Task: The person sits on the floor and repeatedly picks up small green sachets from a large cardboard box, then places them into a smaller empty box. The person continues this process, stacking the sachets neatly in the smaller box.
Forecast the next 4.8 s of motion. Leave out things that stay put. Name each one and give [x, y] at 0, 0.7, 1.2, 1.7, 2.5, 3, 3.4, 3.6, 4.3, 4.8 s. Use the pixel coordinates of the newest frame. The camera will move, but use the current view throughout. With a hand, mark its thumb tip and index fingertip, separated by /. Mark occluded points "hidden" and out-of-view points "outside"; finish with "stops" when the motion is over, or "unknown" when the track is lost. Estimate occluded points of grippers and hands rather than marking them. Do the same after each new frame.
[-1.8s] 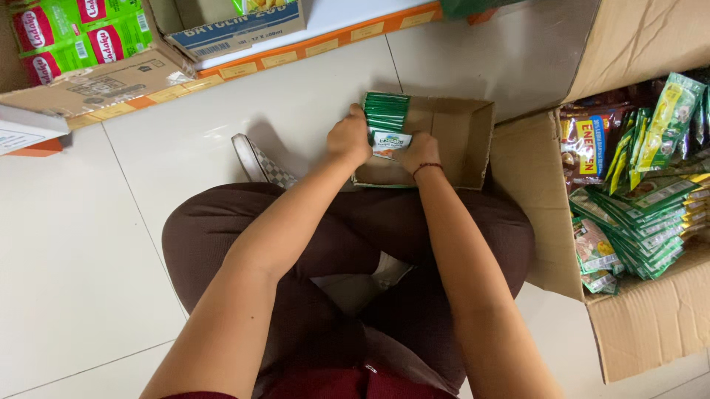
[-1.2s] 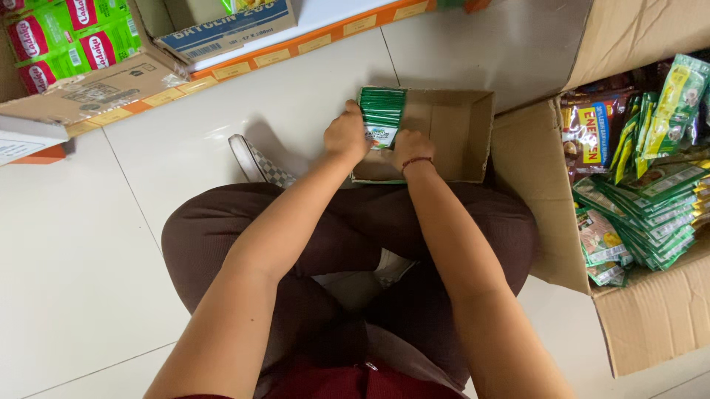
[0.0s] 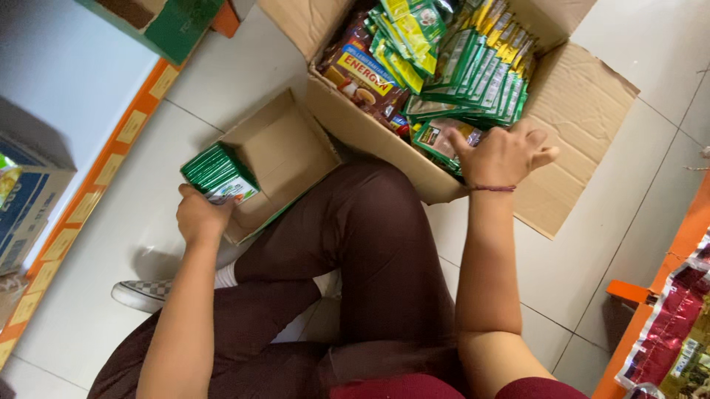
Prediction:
green and white seasoning sachet: [448, 140] [502, 119] [278, 118] [217, 103] [245, 176] [258, 184] [248, 183] [241, 188] [228, 191] [230, 189]
left hand: [233, 201]/[192, 194] [236, 197]/[192, 195] [225, 202]/[187, 192] [225, 204]/[192, 195] [228, 205]/[191, 192] [225, 205]/[190, 189] [221, 208]/[186, 187] [220, 209]/[186, 188] [221, 206]/[186, 186] [230, 200]/[188, 187]
right hand: [453, 133]/[488, 145] [512, 128]/[515, 126] [304, 113]/[307, 126] [246, 106]/[243, 111] [256, 173]/[248, 159] [274, 182]/[268, 166] [254, 189]/[259, 164] [248, 188]/[257, 173] [257, 191]/[264, 184] [367, 132]/[377, 125]

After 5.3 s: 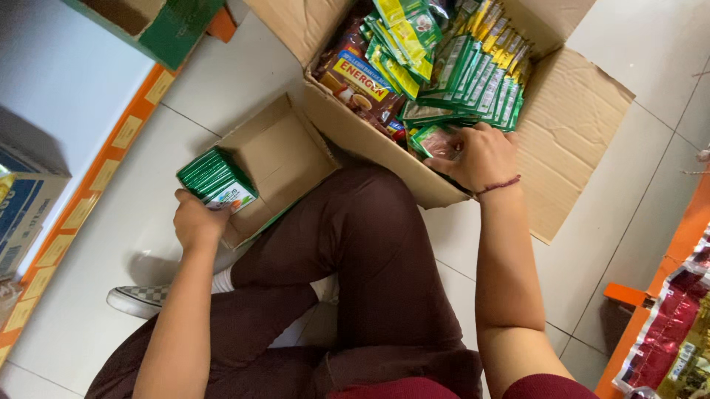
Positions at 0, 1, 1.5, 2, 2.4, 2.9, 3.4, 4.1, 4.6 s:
green and white seasoning sachet: [439, 143] [467, 126] [246, 194] [223, 201] [224, 203] [230, 198] stops
green and white seasoning sachet: hidden [437, 152] [437, 152] [437, 152] [437, 152] [437, 152] [437, 152] [438, 151] [492, 96]
left hand: [232, 208]/[189, 199] [235, 206]/[193, 200] [215, 214]/[189, 199] [222, 216]/[190, 199] [209, 213]/[191, 197] [219, 214]/[187, 194] [224, 210]/[183, 194] stops
right hand: [433, 162]/[454, 149] [475, 133]/[485, 135] [261, 192]/[252, 173] [235, 206]/[250, 202] [227, 222]/[249, 186] [243, 206]/[257, 184] [393, 134]/[373, 114] [435, 161]/[455, 138] [498, 114]/[479, 66]

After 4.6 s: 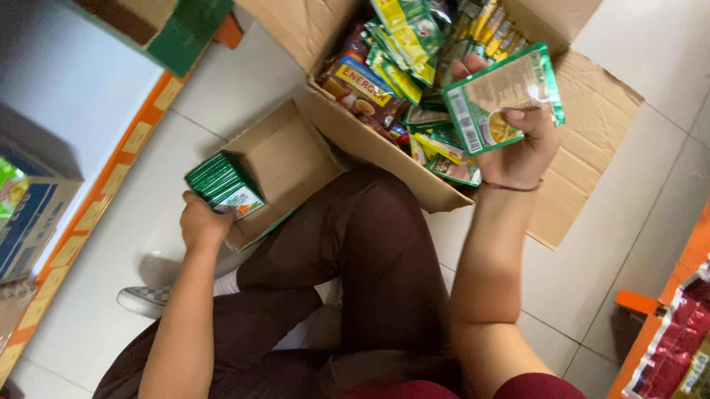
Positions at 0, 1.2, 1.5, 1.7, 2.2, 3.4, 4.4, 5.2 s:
green and white seasoning sachet: [503, 100] [288, 186] [287, 179] [288, 176] [260, 200] [246, 203] stops
left hand: [237, 211]/[201, 202] [221, 219]/[192, 198] [225, 217]/[192, 196] [227, 214]/[195, 198] [230, 220]/[198, 205] [228, 215]/[189, 197] [230, 215]/[200, 197] [240, 214]/[198, 198]
right hand: [509, 117]/[489, 69] [287, 211]/[294, 163] [275, 206]/[289, 151] [287, 184]/[287, 155] [270, 193]/[270, 187] [274, 182]/[277, 183] [249, 229]/[272, 190] [472, 188]/[468, 159]

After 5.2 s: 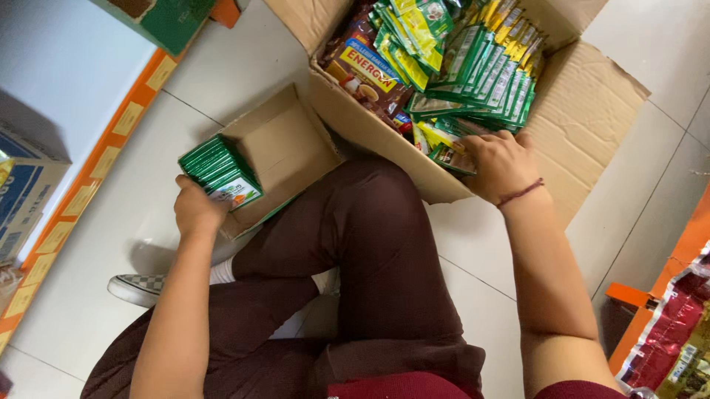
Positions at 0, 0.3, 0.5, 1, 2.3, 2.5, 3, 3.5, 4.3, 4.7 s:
green and white seasoning sachet: [457, 158] [466, 156] [461, 164] [474, 117] [236, 194] [235, 192] [235, 190] [233, 193] [233, 193] hidden
green and white seasoning sachet: hidden hidden hidden [483, 158] [483, 158] [483, 158] [483, 158] [483, 158] [391, 164] [244, 193]
right hand: [467, 180]/[464, 151] [480, 167]/[468, 155] [474, 179]/[461, 165] [480, 115]/[528, 141] [242, 196]/[254, 169] [244, 206]/[264, 183] [249, 201]/[265, 181] [379, 167]/[377, 160] [389, 174]/[394, 154] [257, 185]/[248, 182]

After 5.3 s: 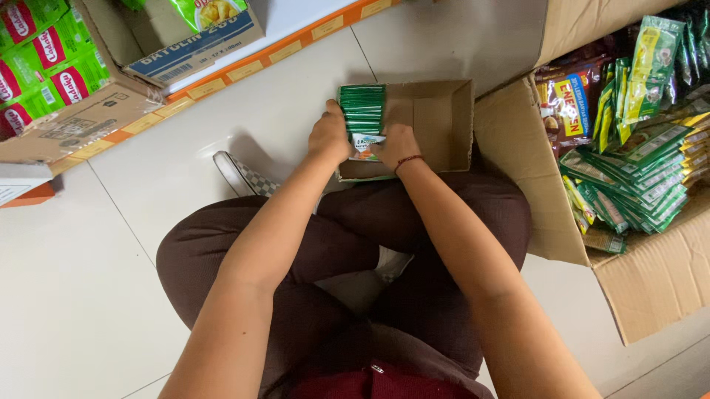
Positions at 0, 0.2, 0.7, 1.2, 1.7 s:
right hand: [371, 148]/[385, 140] [365, 146]/[384, 134] [364, 157]/[387, 150] [392, 152]/[408, 140] [588, 248]/[589, 232]

